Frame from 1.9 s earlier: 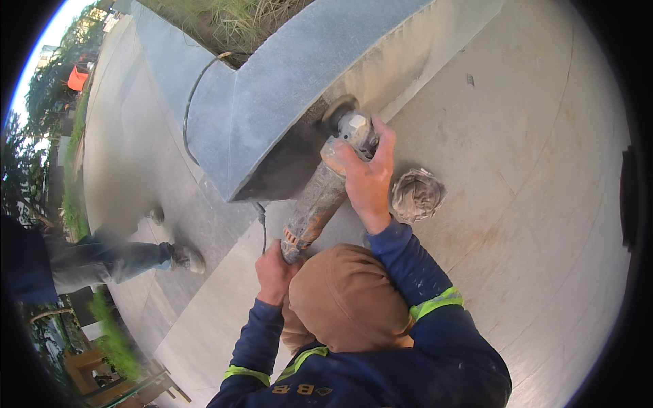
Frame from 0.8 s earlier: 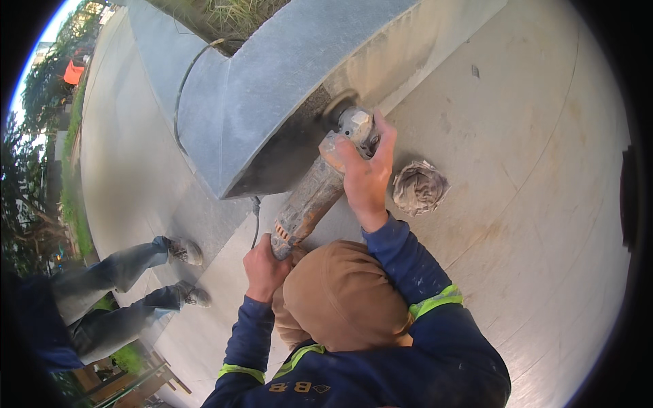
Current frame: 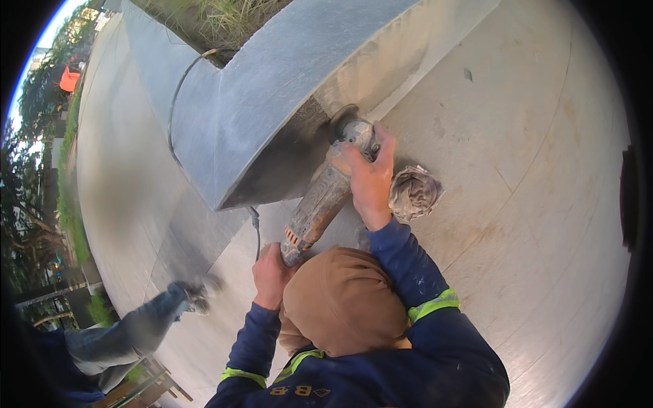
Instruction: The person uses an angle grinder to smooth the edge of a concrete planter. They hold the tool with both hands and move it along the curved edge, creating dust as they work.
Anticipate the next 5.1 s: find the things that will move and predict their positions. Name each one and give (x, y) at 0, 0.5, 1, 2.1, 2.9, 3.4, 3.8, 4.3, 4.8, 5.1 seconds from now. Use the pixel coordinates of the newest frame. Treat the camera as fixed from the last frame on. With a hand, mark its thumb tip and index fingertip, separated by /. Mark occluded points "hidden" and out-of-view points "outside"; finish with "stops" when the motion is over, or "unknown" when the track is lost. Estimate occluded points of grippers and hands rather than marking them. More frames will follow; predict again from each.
dusty orange angle grinder: (325, 194) (357, 193) (210, 193) (78, 261) (85, 244) (236, 163) (411, 186) (398, 124) (395, 94) (395, 93)
crumpled gray rag: (414, 193) (414, 193) (413, 176) (438, 32) (337, 158) (460, 216) stops
left hand: (297, 258)/(281, 253) (323, 263)/(311, 253) (273, 294)/(266, 291) (176, 299)/(165, 289) (197, 303)/(189, 299) (280, 275)/(272, 270) (356, 249)/(344, 238) (355, 200)/(346, 190) (356, 181)/(345, 171) (354, 182)/(344, 171)
right hand: (346, 143)/(373, 123) (427, 162)/(435, 143) (396, 172)/(407, 160) (438, 34)/(442, 35) (336, 155)/(344, 138) (451, 188)/(460, 171) (449, 172)/(469, 159) (424, 84)/(449, 81) (419, 52)/(439, 49) (419, 49)/(439, 47)

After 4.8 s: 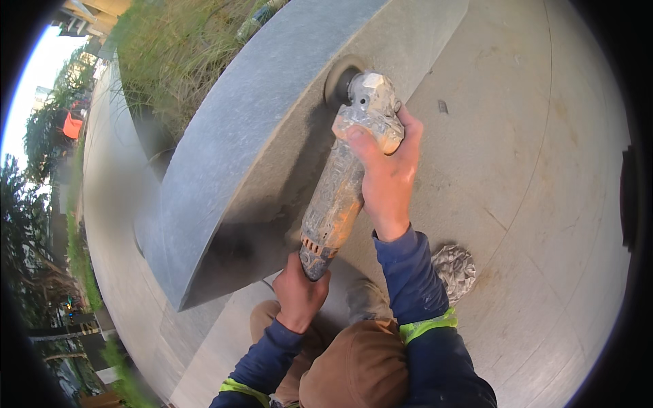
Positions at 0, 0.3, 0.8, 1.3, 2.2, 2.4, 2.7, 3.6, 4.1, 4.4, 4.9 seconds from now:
dusty orange angle grinder: (344, 175) (343, 176) (338, 175) (339, 178) (344, 179) (348, 188) (345, 182) (346, 195) (342, 193) (315, 213) (305, 229)
left hand: (319, 268)/(307, 260) (318, 270)/(305, 260) (315, 272)/(302, 262) (306, 265)/(292, 257) (314, 269)/(301, 260) (316, 268)/(304, 259) (314, 273)/(299, 264) (309, 282)/(294, 273) (307, 278)/(293, 268) (291, 296)/(275, 287) (290, 305)/(273, 295)
right hand: (355, 126)/(391, 105) (354, 124)/(391, 103) (354, 121)/(391, 102) (352, 129)/(390, 111) (361, 124)/(396, 107) (373, 129)/(397, 125) (365, 128)/(395, 116) (370, 138)/(394, 133) (367, 137)/(391, 133) (330, 168)/(368, 145) (312, 191)/(354, 165)

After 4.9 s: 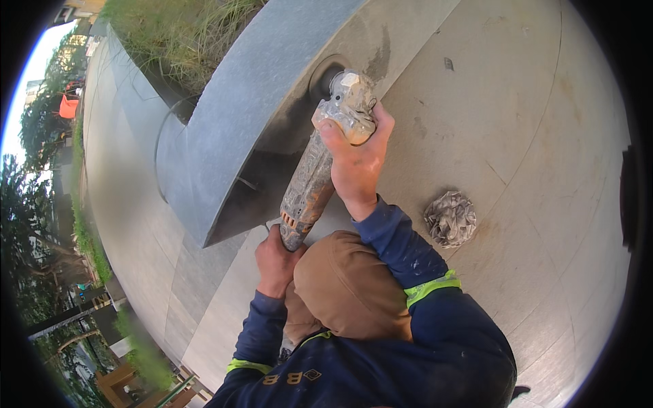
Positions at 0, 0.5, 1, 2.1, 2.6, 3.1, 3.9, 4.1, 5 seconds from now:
dusty orange angle grinder: (318, 163) (314, 167) (319, 169) (293, 199) (286, 199) (291, 202) (299, 203) (291, 199) (350, 127)
left hand: (302, 242)/(285, 233) (299, 242)/(280, 234) (308, 242)/(284, 236) (285, 258)/(268, 256) (284, 259)/(263, 256) (281, 261)/(265, 259) (282, 265)/(268, 265) (279, 261)/(265, 262) (315, 204)/(302, 199)
right hand: (328, 123)/(365, 103) (322, 127)/(366, 107) (331, 130)/(364, 115) (296, 173)/(335, 149) (291, 171)/(331, 146) (296, 176)/(331, 153) (299, 177)/(336, 159) (293, 180)/(331, 155) (374, 74)/(394, 75)

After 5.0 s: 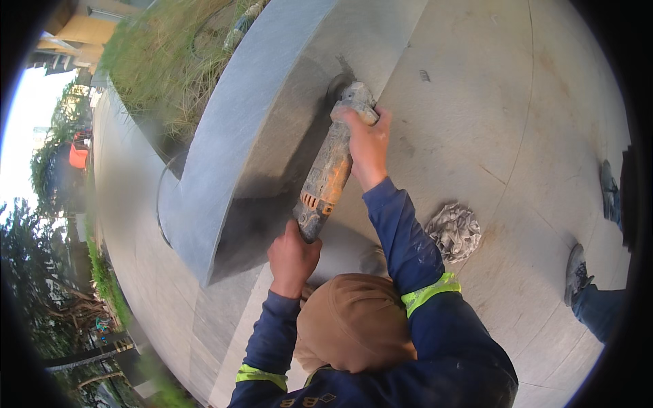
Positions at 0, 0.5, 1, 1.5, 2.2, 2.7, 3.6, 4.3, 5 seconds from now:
dusty orange angle grinder: (332, 161) (336, 134) (335, 135) (341, 142) (344, 140) (348, 153) (345, 139) (345, 140) (357, 151)
left hand: (312, 238)/(298, 235) (318, 223)/(303, 217) (319, 224)/(305, 217) (326, 225)/(313, 216) (324, 224)/(311, 216) (329, 228)/(318, 218) (327, 230)/(314, 220) (325, 226)/(316, 217) (333, 224)/(324, 217)
right hand: (343, 107)/(366, 103) (345, 79)/(371, 72) (344, 81)/(370, 77) (353, 92)/(376, 89) (356, 88)/(376, 86) (359, 111)/(378, 112) (355, 92)/(378, 90) (355, 95)/(378, 93) (368, 107)/(386, 108)

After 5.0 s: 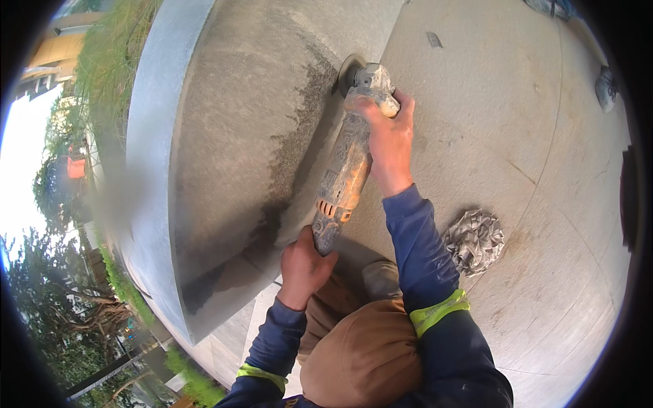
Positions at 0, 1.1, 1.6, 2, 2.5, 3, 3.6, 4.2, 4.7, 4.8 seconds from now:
dusty orange angle grinder: (349, 158) (343, 170) (337, 165) (340, 168) (380, 219) (386, 321) (405, 383) (399, 346) (413, 338) (416, 335)
left hand: (327, 249)/(315, 240) (323, 261)/(311, 251) (327, 266)/(309, 257) (326, 260)/(313, 252) (349, 294)/(337, 282) (345, 351)/(327, 346) (368, 352)/(347, 347) (368, 368)/(357, 353) (378, 356)/(361, 337) (381, 355)/(368, 333)
right hand: (358, 98)/(386, 91) (355, 114)/(382, 106) (342, 106)/(380, 90) (346, 117)/(378, 102) (405, 176)/(422, 162) (462, 327)/(478, 229) outside/(510, 400) (430, 342)/(475, 305) (435, 353)/(477, 308) (444, 350)/(485, 305)

